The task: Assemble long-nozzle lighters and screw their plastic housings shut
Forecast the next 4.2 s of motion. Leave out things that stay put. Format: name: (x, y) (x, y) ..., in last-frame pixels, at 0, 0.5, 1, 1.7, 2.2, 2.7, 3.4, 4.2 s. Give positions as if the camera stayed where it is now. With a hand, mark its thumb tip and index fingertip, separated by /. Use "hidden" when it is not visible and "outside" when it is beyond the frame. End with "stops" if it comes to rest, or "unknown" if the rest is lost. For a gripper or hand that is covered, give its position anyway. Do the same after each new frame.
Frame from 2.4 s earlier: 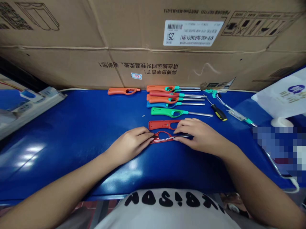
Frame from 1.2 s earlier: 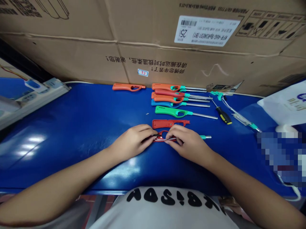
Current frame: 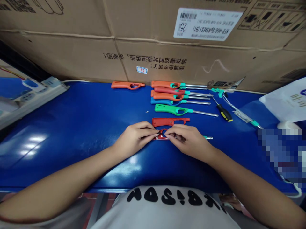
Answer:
left hand: (157, 136)/(161, 134) (159, 137)/(164, 136) (157, 136)/(161, 132) (159, 141)/(163, 135) (159, 144)/(162, 136) (160, 146)/(163, 136) (160, 144)/(163, 143) (162, 144)/(163, 146)
right hand: (168, 135)/(165, 138) (165, 136)/(162, 135) (166, 134)/(163, 135) (170, 136)/(163, 137) (170, 136)/(164, 136) (177, 139)/(173, 139) (173, 149)/(172, 150) (171, 147)/(173, 148)

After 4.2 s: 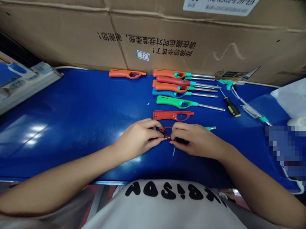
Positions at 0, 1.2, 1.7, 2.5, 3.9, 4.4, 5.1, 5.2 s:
open red lighter housing with metal nozzle: (166, 134) (165, 131) (166, 131) (168, 127) (167, 129) stops
teal plastic trigger: (229, 85) (229, 85) (229, 85) (229, 85) (199, 100) (183, 112) (172, 123) (171, 125)
left hand: (164, 139)/(165, 140) (160, 135)/(164, 136) (159, 138)/(163, 138) (157, 134)/(162, 133) (155, 135)/(165, 133) (156, 134)/(166, 133) (156, 134)/(165, 130) (156, 133)/(163, 128)
right hand: (172, 142)/(175, 143) (176, 137)/(171, 137) (178, 137)/(175, 138) (184, 124)/(177, 122) (198, 104)/(198, 102) (185, 114)/(182, 112) (179, 126)/(176, 128) (178, 127)/(174, 129)

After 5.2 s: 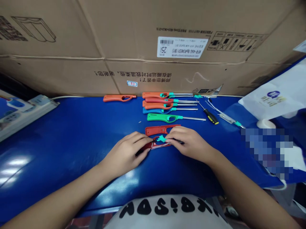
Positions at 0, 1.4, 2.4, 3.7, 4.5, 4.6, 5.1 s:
open red lighter housing with metal nozzle: (158, 144) (156, 145) (156, 146) (155, 150) stops
teal plastic trigger: (162, 139) (157, 143) (156, 144) (155, 150) stops
right hand: (168, 140)/(165, 142) (166, 145)/(161, 148) (165, 147)/(161, 149) (160, 150)/(160, 152) (160, 150)/(160, 150) stops

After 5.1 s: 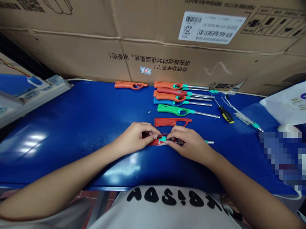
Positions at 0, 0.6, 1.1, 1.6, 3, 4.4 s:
clear lighter gas tank: (243, 118) (243, 118) (242, 116) (241, 115) (178, 129) (163, 136)
left hand: (156, 136)/(161, 138) (157, 136)/(162, 135) (158, 146)/(157, 146) (159, 145)/(160, 146) (163, 142)/(166, 131) (162, 141)/(167, 135)
right hand: (167, 142)/(167, 140) (171, 134)/(170, 138) (208, 113)/(204, 110) (239, 113)/(239, 113) (175, 132)/(175, 129) (171, 137)/(167, 137)

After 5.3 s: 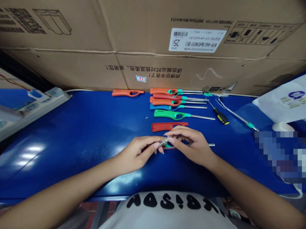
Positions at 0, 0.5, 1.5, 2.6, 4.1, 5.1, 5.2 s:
clear lighter gas tank: (163, 142) (158, 142) stops
left hand: (160, 145)/(170, 143) (158, 146)/(165, 139) (158, 144)/(160, 139) (159, 143)/(163, 139) stops
right hand: (170, 139)/(165, 136) (168, 137)/(165, 135) (166, 146)/(168, 146) (168, 143)/(168, 143) stops

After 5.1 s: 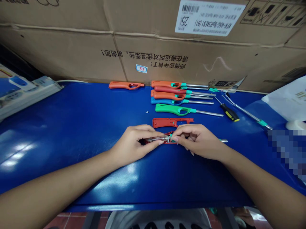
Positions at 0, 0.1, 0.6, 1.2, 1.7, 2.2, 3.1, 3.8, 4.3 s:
left hand: (162, 142)/(169, 136) (162, 142)/(169, 136) (162, 143)/(168, 136) (162, 145)/(169, 137) (162, 143)/(167, 136) (162, 142)/(168, 135) (162, 142)/(168, 136) (160, 140)/(165, 134) (157, 137)/(163, 135)
right hand: (172, 138)/(171, 141) (172, 139)/(171, 141) (171, 139)/(171, 142) (172, 140)/(171, 144) (172, 138)/(172, 140) (171, 138)/(174, 144) (171, 137)/(172, 142) (175, 131)/(176, 137) (176, 132)/(176, 138)

